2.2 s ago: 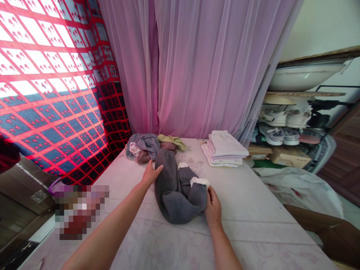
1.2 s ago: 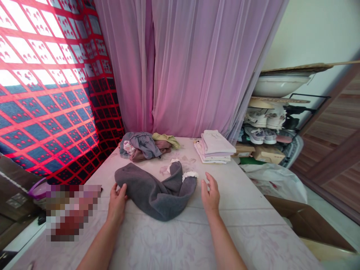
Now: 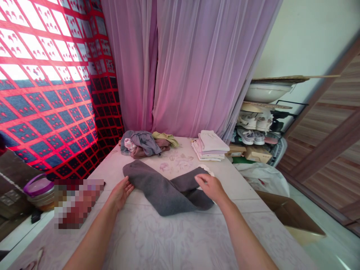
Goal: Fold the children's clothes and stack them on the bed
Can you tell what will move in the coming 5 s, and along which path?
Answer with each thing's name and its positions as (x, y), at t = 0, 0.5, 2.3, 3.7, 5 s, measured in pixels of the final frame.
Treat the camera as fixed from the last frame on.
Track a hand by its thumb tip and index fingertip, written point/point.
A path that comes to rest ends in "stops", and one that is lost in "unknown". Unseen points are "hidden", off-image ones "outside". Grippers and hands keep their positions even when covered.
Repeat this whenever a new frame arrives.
gray children's pants with white lace cuffs: (165, 194) (167, 191) (170, 182) (164, 186) (165, 189)
left hand: (130, 177)/(131, 177) (129, 177)/(128, 177) (131, 176)/(127, 169) unknown
right hand: (197, 177)/(194, 179) (198, 205)/(195, 201) (218, 173)/(224, 168) (220, 208)/(211, 204) (209, 170)/(208, 169)

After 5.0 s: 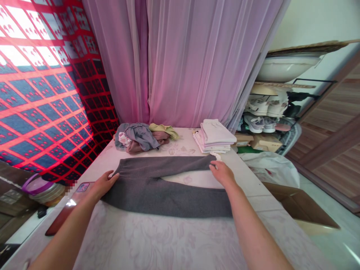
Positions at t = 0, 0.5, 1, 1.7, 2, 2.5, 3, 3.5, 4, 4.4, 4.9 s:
left hand: (120, 174)/(115, 172) (119, 179)/(113, 170) (117, 181)/(114, 172) (114, 181)/(115, 173) (141, 186)/(143, 182) (145, 191)/(147, 182) (146, 191)/(148, 181) stops
right hand: (212, 165)/(211, 163) (223, 187)/(225, 191) (212, 186)/(209, 182) (207, 189)/(205, 187) (207, 189)/(206, 191) (169, 166)/(166, 164) (158, 161)/(159, 162) (159, 158)/(158, 156) (170, 164)/(171, 162) (168, 157)/(169, 158) (196, 159)/(196, 157)

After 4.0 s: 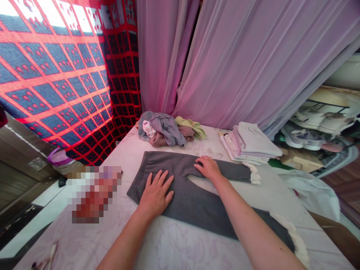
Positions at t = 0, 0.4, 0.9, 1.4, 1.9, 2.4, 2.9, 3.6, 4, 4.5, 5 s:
left hand: (171, 191)/(174, 177) (171, 191)/(174, 177) (172, 191)/(174, 178) (183, 188)/(183, 174) (186, 171)/(185, 168) (185, 157)/(183, 153) (184, 152)/(181, 152) (186, 153)/(182, 153) (187, 158)/(185, 151) (192, 184)/(192, 178) (190, 186)/(190, 186)
right hand: (195, 165)/(196, 162) (194, 156)/(194, 157) (228, 165)/(226, 163) (256, 169)/(256, 171) (243, 173)/(239, 170) (204, 176)/(200, 172) (204, 175)/(201, 174) (193, 175)/(194, 177) (196, 176)/(194, 174) (239, 179)/(232, 171) (252, 179)/(242, 174)

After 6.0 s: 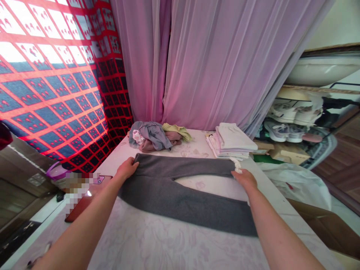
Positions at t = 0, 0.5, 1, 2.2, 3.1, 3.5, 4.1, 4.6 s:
left hand: (137, 163)/(136, 163) (131, 167)/(126, 165) (129, 177)/(124, 178) (121, 178)/(121, 171) (158, 184)/(158, 174) (159, 187)/(157, 175) (159, 188)/(159, 176) (155, 188)/(157, 181)
right hand: (232, 171)/(236, 172) (223, 172)/(227, 167) (221, 182)/(222, 175) (243, 199)/(245, 202) (246, 209)/(246, 198) (230, 173)/(234, 173) (231, 170)/(234, 168) (238, 191)/(236, 194)

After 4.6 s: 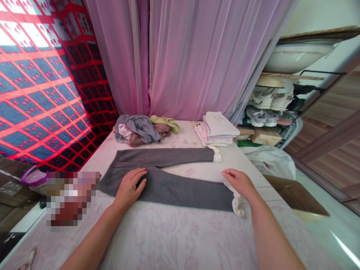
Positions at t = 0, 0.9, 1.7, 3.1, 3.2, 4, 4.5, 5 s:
left hand: (145, 180)/(148, 174) (142, 199)/(143, 186) (158, 173)/(162, 170) (155, 191)/(151, 186) (152, 200)/(149, 193) (156, 190)/(160, 184) (166, 187)/(168, 177) (166, 188)/(169, 175)
right hand: (222, 173)/(221, 176) (227, 186)/(224, 182) (234, 184)/(230, 181) (234, 180)/(237, 171) (234, 176)/(236, 168) (235, 189)/(232, 180) (217, 180)/(216, 183) (222, 176)/(220, 179)

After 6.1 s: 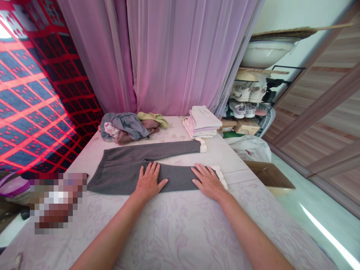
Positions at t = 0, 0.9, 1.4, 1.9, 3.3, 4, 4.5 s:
gray children's pants with white lace cuffs: (153, 167) (153, 167) (153, 167) hidden (147, 171) stops
left hand: (167, 179)/(161, 165) (154, 193)/(152, 176) (103, 194)/(93, 179) unknown
right hand: (193, 180)/(190, 169) (193, 179)/(191, 169) (194, 179)/(191, 169) (194, 179)/(192, 169) (125, 152)/(127, 150) (112, 162)/(111, 156) (135, 153)/(135, 148)

